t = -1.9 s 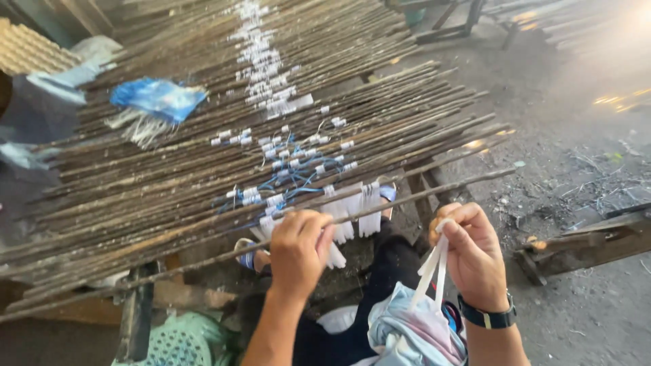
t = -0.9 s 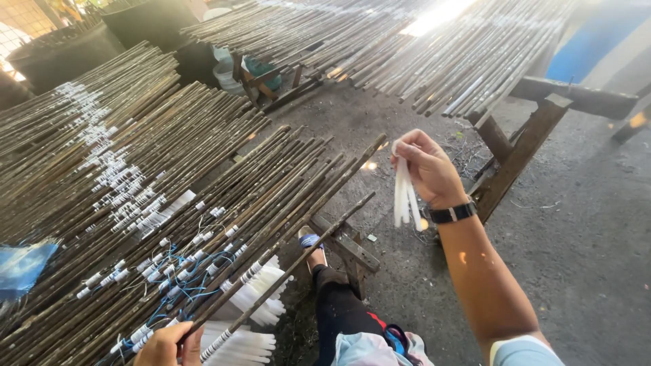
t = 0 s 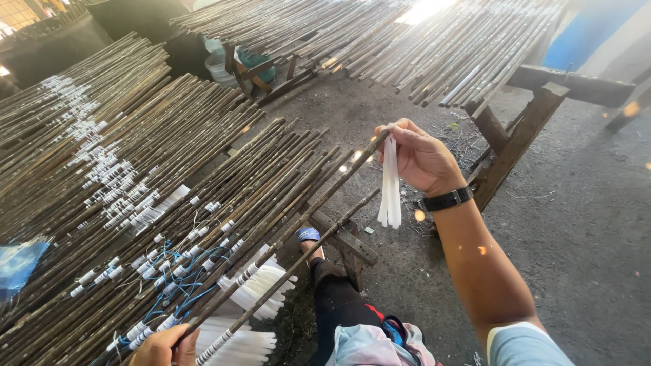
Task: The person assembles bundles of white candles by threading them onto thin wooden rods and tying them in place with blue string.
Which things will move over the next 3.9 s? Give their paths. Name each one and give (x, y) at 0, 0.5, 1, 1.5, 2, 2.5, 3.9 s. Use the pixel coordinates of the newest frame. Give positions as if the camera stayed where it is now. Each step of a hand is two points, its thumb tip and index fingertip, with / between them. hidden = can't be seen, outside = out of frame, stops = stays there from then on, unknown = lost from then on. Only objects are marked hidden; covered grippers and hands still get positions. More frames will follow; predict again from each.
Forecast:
small bunch of white candles: (390, 183) (390, 187) (404, 208) (341, 329) (306, 328) (293, 346) (388, 197)
thin wooden rod with candles: (183, 336) (178, 342) (204, 329) outside outside outside (209, 325)
left hand: (198, 329)/(199, 335) (183, 337)/(187, 338) (219, 325)/(209, 323) (314, 310)/(301, 289) (278, 307)/(272, 313) (278, 314)/(274, 315) (230, 311)/(229, 304)
right hand: (394, 133)/(397, 135) (397, 134)/(398, 138) (401, 170)/(403, 175) (333, 279)/(337, 284) (301, 290)/(300, 292) (298, 301)/(295, 312) (391, 148)/(388, 149)

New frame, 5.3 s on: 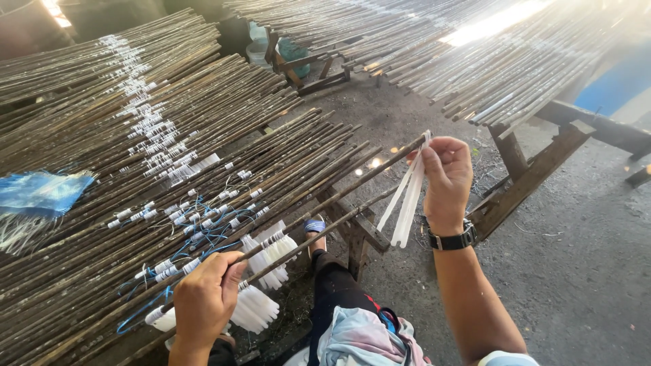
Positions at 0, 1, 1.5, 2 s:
small bunch of white candles: (407, 198) (365, 185) (323, 200) (310, 237)
thin wooden rod with candles: (229, 264) (200, 246) (210, 245) (208, 272)
left hand: (242, 263)/(241, 259) (212, 245)/(211, 240) (234, 236)/(232, 236) (251, 252)/(246, 253)
right hand: (425, 150)/(433, 141) (345, 150)/(341, 145) (306, 186)/(307, 187) (308, 232)/(312, 224)

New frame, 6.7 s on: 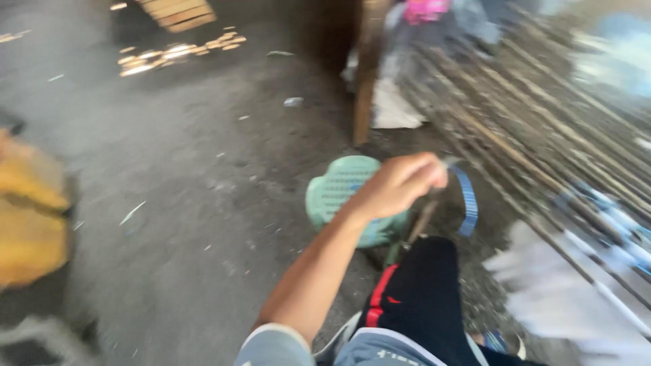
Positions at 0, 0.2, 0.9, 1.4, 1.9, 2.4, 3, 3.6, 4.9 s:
thin wooden rod with candles: hidden (635, 271) (635, 271) (635, 271) (635, 271) (635, 271) (635, 271) (635, 271) (644, 290)
piece of blue string: (468, 195) (499, 230) outside outside outside outside outside outside hidden
left hand: (436, 170)/(442, 183) (482, 199)/(477, 216) outside outside outside outside outside outside outside

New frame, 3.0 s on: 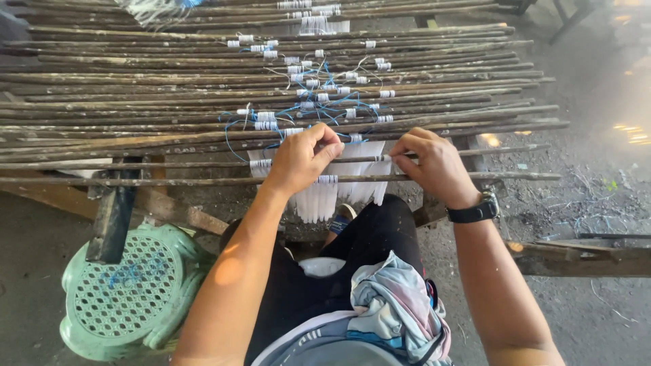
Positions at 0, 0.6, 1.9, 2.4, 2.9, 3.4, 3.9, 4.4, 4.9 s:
thin wooden rod with candles: (280, 163) (280, 163) (301, 169) (304, 168) (305, 164) (299, 163) (293, 163) (277, 165) (283, 161)
piece of blue string: (392, 157) (370, 160) hidden hidden hidden hidden hidden hidden (388, 158)
left hand: (339, 148)/(336, 149) (338, 146)/(336, 149) (359, 160)/(352, 160) (365, 157)/(360, 159) (370, 158)/(371, 161) (372, 152)/(374, 156) (378, 155)/(364, 162) (378, 162)/(369, 162) (359, 162)/(354, 159)
right hand: (394, 160)/(396, 156) (371, 162)/(388, 161) (386, 157)/(396, 162) (388, 158)/(394, 161) (390, 157)/(395, 161) (390, 156)/(395, 162) (390, 157)/(396, 162) (401, 150)/(404, 152) (391, 150)/(395, 153)

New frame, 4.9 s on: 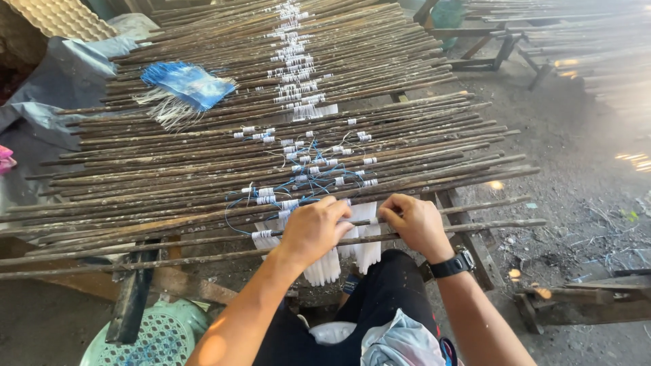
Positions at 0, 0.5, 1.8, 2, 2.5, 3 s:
piece of blue string: (376, 219) (388, 212) (390, 210) (388, 208) (384, 218) (378, 247)
left hand: (350, 225)/(345, 223) (313, 217)/(311, 219) (391, 212)/(389, 210) (389, 211)/(387, 208) (380, 214)/(376, 219) (403, 299)/(400, 300)
right hand: (378, 211)/(383, 213) (405, 196)/(408, 197) (400, 202)/(396, 201) (399, 207)/(395, 203) (386, 224)/(387, 215) (397, 268)/(393, 271)

